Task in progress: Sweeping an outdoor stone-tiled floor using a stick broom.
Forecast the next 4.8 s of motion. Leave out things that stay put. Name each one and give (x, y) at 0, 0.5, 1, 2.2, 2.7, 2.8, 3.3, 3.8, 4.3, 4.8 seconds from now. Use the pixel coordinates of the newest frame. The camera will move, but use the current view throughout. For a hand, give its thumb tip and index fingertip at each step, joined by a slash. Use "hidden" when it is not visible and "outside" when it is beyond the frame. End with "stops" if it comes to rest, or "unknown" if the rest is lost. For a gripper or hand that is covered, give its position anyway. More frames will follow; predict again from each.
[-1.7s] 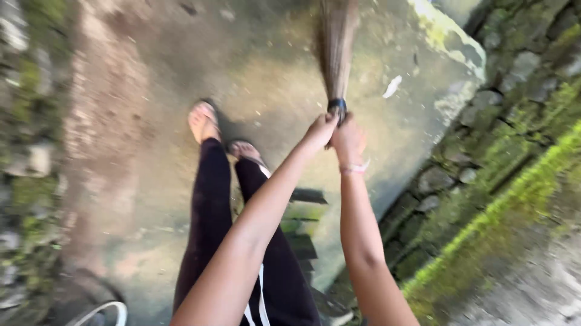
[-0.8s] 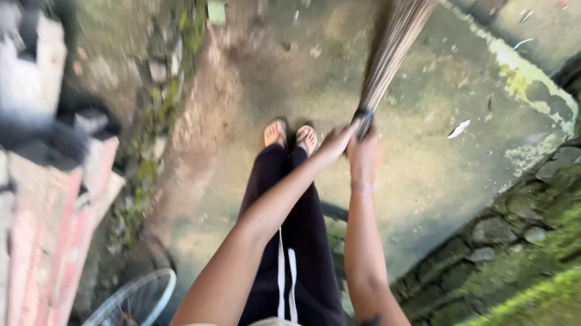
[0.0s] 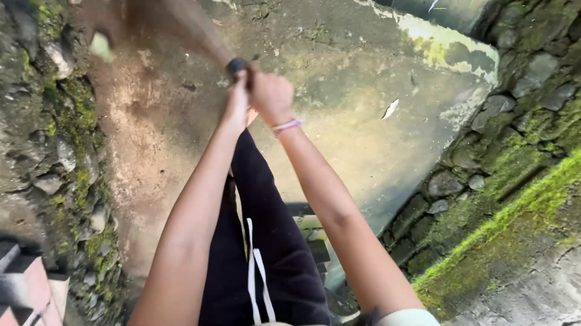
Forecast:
stick broom: (200, 32) (214, 99) (220, 23) (344, 87) (300, 181) (285, 171) (449, 20) (352, 88) outside (401, 88)
light green square scrap: (101, 46) outside stops
left hand: (238, 80)/(250, 92) (244, 134)/(255, 137) (234, 114)/(239, 119) (324, 95)/(310, 89) (280, 177)/(272, 177) (266, 162)/(259, 162) (431, 5)/(424, 7) (367, 52)/(357, 40) outside (432, 47)/(427, 37)
right hand: (246, 86)/(250, 75) (255, 143)/(258, 135) (240, 129)/(253, 111) (311, 88)/(304, 80) (292, 178)/(289, 161) (286, 170)/(289, 155) (417, 4)/outside (354, 56)/(363, 36) outside (453, 44)/(450, 33)

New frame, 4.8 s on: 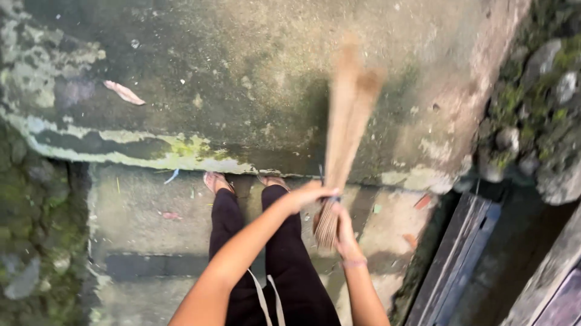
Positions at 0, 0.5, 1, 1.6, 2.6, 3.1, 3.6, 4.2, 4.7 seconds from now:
stick broom: (343, 145) (180, 175) (352, 142) (200, 170) (149, 192) (354, 95) (199, 56) (234, 103) (187, 37)
small pale whitish leaf: (124, 92) (77, 126) (99, 183) stops
left hand: (332, 190)/(332, 193) (202, 200)/(201, 200) (337, 193)/(332, 179) (234, 210)/(242, 207) (191, 197)/(209, 185) (335, 119)/(331, 127) (187, 60)/(191, 62) (266, 150)/(266, 142) (175, 34)/(178, 31)
right hand: (332, 203)/(320, 204) (219, 232)/(218, 233) (330, 206)/(319, 207) (240, 223)/(247, 226) (210, 200)/(217, 196) (332, 127)/(323, 122) (194, 66)/(202, 71) (268, 172)/(269, 165) (174, 45)/(192, 49)

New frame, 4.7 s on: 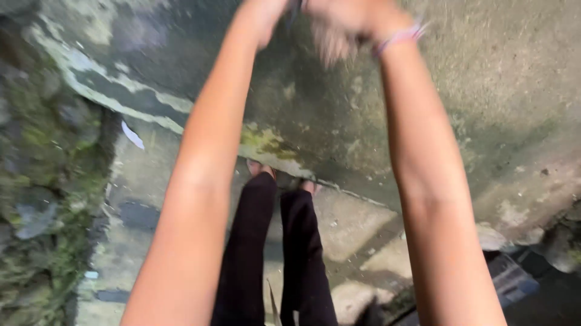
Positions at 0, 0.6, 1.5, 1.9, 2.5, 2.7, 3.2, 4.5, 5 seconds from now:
stick broom: (313, 14) (245, 214) (246, 207) (390, 272) (372, 219) (408, 198) (482, 235) outside outside
left hand: (296, 2)/outside (309, 265)/(302, 243) (274, 226)/(283, 218) (379, 320)/(366, 310) (364, 234)/(361, 228) (379, 244)/(380, 239) (435, 277)/(432, 273) outside (553, 156)/(545, 151)
right hand: (298, 27)/(314, 34) (326, 303)/(323, 271) (282, 253)/(290, 241) outside/(365, 318) (382, 276)/(377, 269) (403, 277)/(397, 270) (444, 291)/(442, 283) outside outside

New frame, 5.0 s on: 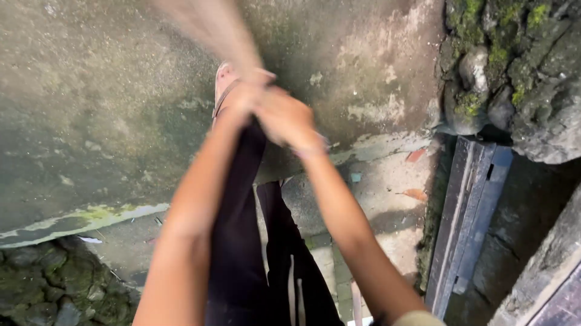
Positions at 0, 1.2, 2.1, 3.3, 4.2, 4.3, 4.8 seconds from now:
stick broom: (227, 41) outside hidden (359, 96) outside outside (385, 103)
left hand: (269, 90)/(273, 85) (337, 81)/(326, 70) outside (347, 118)/(339, 129) outside outside/(276, 1) (359, 167)/(351, 166)
right hand: (259, 109)/(272, 100) (336, 69)/(339, 62) unknown

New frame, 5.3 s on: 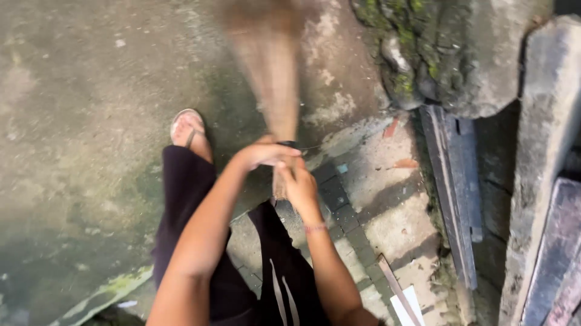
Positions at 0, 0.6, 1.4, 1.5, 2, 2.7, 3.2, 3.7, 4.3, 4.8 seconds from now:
stick broom: (277, 95) (224, 53) (308, 186) (287, 192) (356, 237) (286, 250) (390, 268) (424, 229) (353, 251) (388, 206)
light green square scrap: (342, 168) (342, 168) (342, 168) (342, 168) (342, 168) (342, 168) (342, 168) (342, 168) (290, 224) (290, 235)
orange-brown dry leaf: (405, 164) (405, 164) (405, 164) (405, 164) (405, 164) (405, 164) (405, 164) (358, 174) (297, 187) (276, 195)
left hand: (293, 148)/(288, 148) (233, 30)/(237, 36) (321, 227)/(314, 223) (306, 220)/(301, 218) (352, 269)/(342, 265) (311, 270)/(307, 268) (402, 286)/(395, 280) (425, 258)/(414, 250) (387, 263)/(378, 261) (393, 232)/(386, 235)
right hand: (278, 163)/(290, 150) (229, 52)/(234, 41) (324, 254)/(329, 236) (314, 249)/(317, 232) (345, 287)/(349, 278) (316, 294)/(315, 282) (402, 298)/(398, 297) (431, 255)/(427, 255) (396, 272)/(391, 277) (391, 228)/(382, 233)

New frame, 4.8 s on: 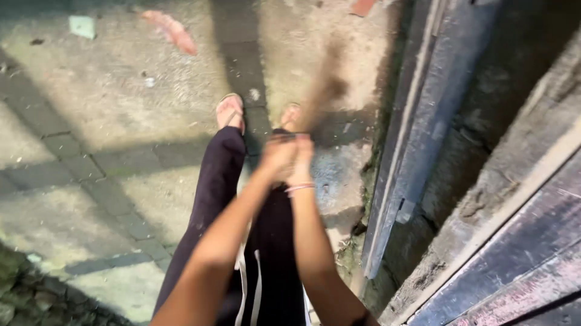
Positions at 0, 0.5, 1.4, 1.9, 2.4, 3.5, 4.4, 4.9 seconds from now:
stick broom: (313, 104) (336, 128) (339, 88) (137, 185) (251, 77) (102, 149) (68, 95) (43, 270)
orange-brown dry leaf: (171, 31) (171, 31) (171, 31) (91, 199) (116, 203) stops
left hand: (301, 147)/(291, 150) (342, 165)/(345, 176) (340, 123)/(341, 128) (199, 189)/(212, 181) (274, 99)/(281, 105) (139, 178)/(146, 170) (107, 101)/(128, 100) (56, 252)/(60, 244)
right hand: (302, 140)/(286, 143) (346, 174)/(333, 181) (340, 126)/(324, 127) (204, 187)/(209, 200) (253, 104)/(245, 110) (118, 178)/(134, 184) (69, 118)/(83, 138) (29, 261)/(57, 259)

